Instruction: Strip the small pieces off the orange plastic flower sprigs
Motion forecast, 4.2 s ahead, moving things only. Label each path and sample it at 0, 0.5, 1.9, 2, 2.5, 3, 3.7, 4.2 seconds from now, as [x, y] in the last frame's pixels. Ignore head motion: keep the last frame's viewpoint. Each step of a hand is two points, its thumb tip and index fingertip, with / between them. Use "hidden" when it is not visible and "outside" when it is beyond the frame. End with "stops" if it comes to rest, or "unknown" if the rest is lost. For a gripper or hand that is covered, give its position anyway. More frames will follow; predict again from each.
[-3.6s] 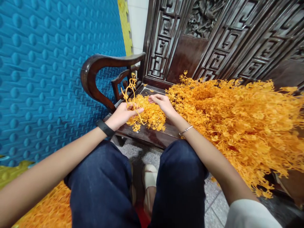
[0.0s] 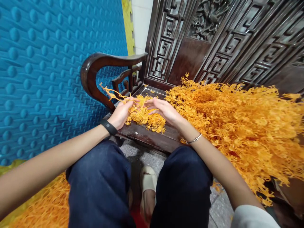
orange plastic flower sprig: [123, 99] [123, 99] [128, 102] [129, 102] [129, 102] [112, 100] [114, 105] [123, 104]
left hand: [135, 102]/[138, 101] [137, 101]/[138, 105] [143, 110]/[139, 117] [144, 112]/[139, 119] [145, 116]/[140, 122] [130, 113]/[125, 120] [130, 116]/[129, 117] [137, 116]/[135, 119]
right hand: [152, 100]/[145, 105] [143, 107]/[148, 106] [152, 102]/[150, 105] [149, 104]/[145, 110] [146, 112]/[150, 111] [167, 102]/[170, 102] [130, 117]/[131, 113] [146, 111]/[148, 112]

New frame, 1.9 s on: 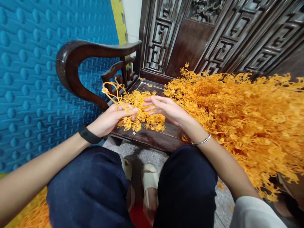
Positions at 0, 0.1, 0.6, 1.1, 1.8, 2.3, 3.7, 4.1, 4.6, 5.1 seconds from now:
orange plastic flower sprig: [120, 101] [121, 102] [121, 102] [100, 100] [103, 106] [114, 104] [109, 93] [109, 94] [87, 94] [88, 97]
left hand: [139, 110]/[134, 119] [140, 112]/[135, 121] [142, 117]/[136, 124] [123, 114]/[119, 123] [123, 118]/[123, 119] [132, 118]/[130, 120] [124, 101]/[119, 105] [122, 99]/[115, 104] [116, 98]/[115, 103] [117, 93]/[120, 98]
right hand: [150, 100]/[147, 103] [145, 103]/[141, 110] [142, 112]/[147, 110] [166, 98]/[169, 98] [124, 119]/[125, 114] [142, 110]/[145, 111] [134, 88]/[131, 87] [130, 86]/[127, 87] [150, 84]/[150, 85] [147, 93]/[144, 92]

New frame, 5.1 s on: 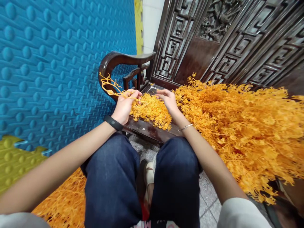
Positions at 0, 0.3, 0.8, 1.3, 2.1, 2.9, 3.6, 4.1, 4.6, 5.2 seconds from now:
orange plastic flower sprig: [119, 92] [119, 91] [146, 93] [149, 98] [133, 98] [134, 106] [141, 97] [130, 92] [129, 89] [125, 95]
left hand: [139, 91]/[141, 95] [135, 87]/[137, 90] [164, 108]/[160, 104] [162, 110]/[156, 113] [150, 112]/[147, 110] [147, 116]/[145, 116] [156, 108]/[149, 109] [143, 103]/[141, 103] [141, 105]/[138, 106] [143, 103]/[142, 102]
right hand: [159, 95]/[157, 94] [152, 103]/[150, 102] [163, 101]/[159, 101] [164, 104]/[164, 104] [169, 99]/[168, 97] [149, 111]/[150, 109] [155, 99]/[156, 100] [146, 91]/[143, 92] [164, 94]/[164, 95] [160, 95]/[158, 91]

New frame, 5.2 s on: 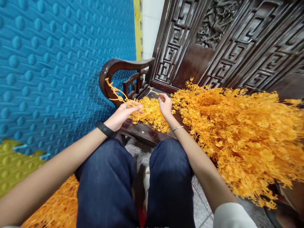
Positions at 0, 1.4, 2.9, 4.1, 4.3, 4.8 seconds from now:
orange plastic flower sprig: [124, 99] [141, 101] [138, 99] [131, 102] [137, 97] [134, 96]
left hand: [142, 107]/[141, 106] [149, 116]/[146, 116] [153, 111]/[144, 116] [146, 112]/[141, 117] [149, 117]/[143, 117] [148, 117]/[143, 117]
right hand: [159, 99]/[157, 95] [150, 111]/[153, 111] [153, 105]/[155, 104] [168, 99]/[168, 97] [162, 103]/[162, 95] [151, 109]/[146, 106]

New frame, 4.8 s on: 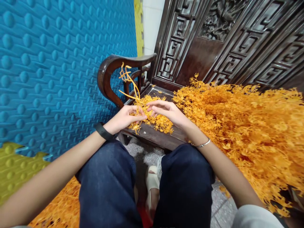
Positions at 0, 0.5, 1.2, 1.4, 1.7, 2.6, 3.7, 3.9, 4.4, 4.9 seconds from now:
orange plastic flower sprig: [134, 96] [146, 100] [138, 96] [143, 95] [145, 97] [136, 91] [148, 90] [141, 112] [140, 115] [139, 114]
left hand: [150, 118]/[145, 118] [153, 120]/[149, 120] [154, 120]/[151, 119] [154, 121]/[151, 120] [154, 122]/[150, 121] [143, 108]/[148, 107] [151, 117]/[146, 117] [152, 120]/[148, 119] [154, 118]/[144, 125] [153, 119]/[142, 125]
right hand: [152, 109]/[147, 107] [153, 116]/[156, 114] [162, 101]/[155, 107] [161, 101]/[154, 110] [152, 119]/[151, 113] [169, 99]/[171, 97] [155, 109]/[158, 109] [153, 111]/[152, 108] [149, 121]/[151, 113] [149, 119]/[149, 115]

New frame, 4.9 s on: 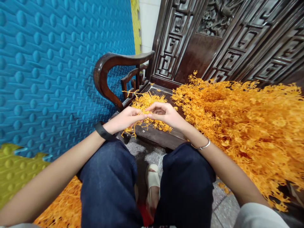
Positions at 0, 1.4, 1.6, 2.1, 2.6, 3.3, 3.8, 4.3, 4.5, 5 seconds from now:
orange plastic flower sprig: [136, 113] [126, 87] [129, 89] [127, 89] [126, 91] [129, 96] [130, 104] [133, 97] [131, 98] [133, 94]
left hand: [150, 117]/[140, 124] [135, 100]/[133, 108] [135, 101]/[137, 106] [136, 102]/[139, 99] [141, 114]/[138, 100] [147, 113]/[140, 118] [136, 107]/[137, 108] [139, 104]/[140, 95] [135, 98]/[139, 92] [137, 88]/[140, 85]
right hand: [146, 118]/[147, 113] [170, 89]/[172, 89] [163, 97]/[163, 93] [153, 95]/[152, 94] [140, 110]/[143, 109] [148, 103]/[152, 103] [168, 96]/[170, 96] [161, 99]/[161, 94] [156, 105]/[154, 106] [131, 117]/[131, 107]

